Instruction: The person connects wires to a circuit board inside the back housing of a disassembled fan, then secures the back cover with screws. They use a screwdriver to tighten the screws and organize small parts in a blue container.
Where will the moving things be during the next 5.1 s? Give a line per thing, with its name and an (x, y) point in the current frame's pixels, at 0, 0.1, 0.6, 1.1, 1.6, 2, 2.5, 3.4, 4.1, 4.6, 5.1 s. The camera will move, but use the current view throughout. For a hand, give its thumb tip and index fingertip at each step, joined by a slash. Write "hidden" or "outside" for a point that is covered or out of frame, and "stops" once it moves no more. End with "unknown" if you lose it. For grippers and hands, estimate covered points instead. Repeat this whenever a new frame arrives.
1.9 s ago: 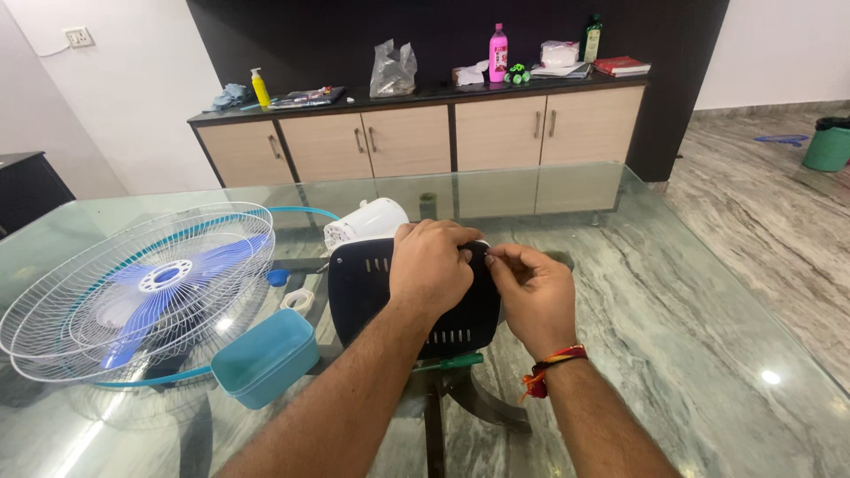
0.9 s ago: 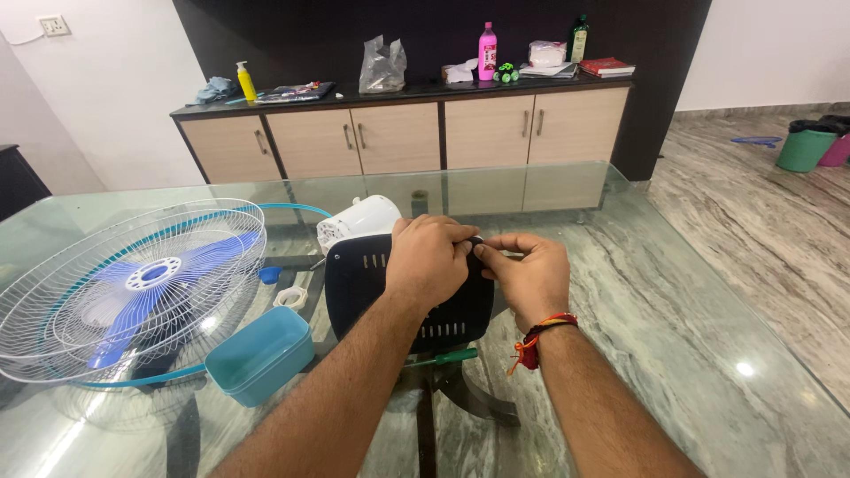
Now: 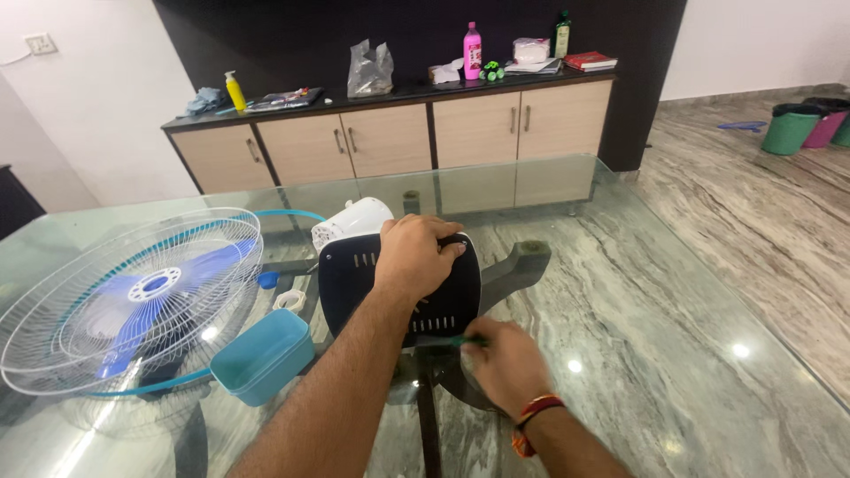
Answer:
green-handled screwdriver: (454, 341) (483, 318) (501, 272) (494, 272) (481, 275) (475, 254) (477, 254) (482, 254) (484, 260) (481, 254) (484, 252)
right hand: (464, 344)/(468, 336) (488, 323)/(491, 318) (494, 270)/(498, 264) (484, 271)/(490, 268) (473, 279)/(478, 272) (476, 254)/(496, 269) (477, 257)/(496, 270) (484, 255)/(502, 270) (482, 267)/(499, 259) stops

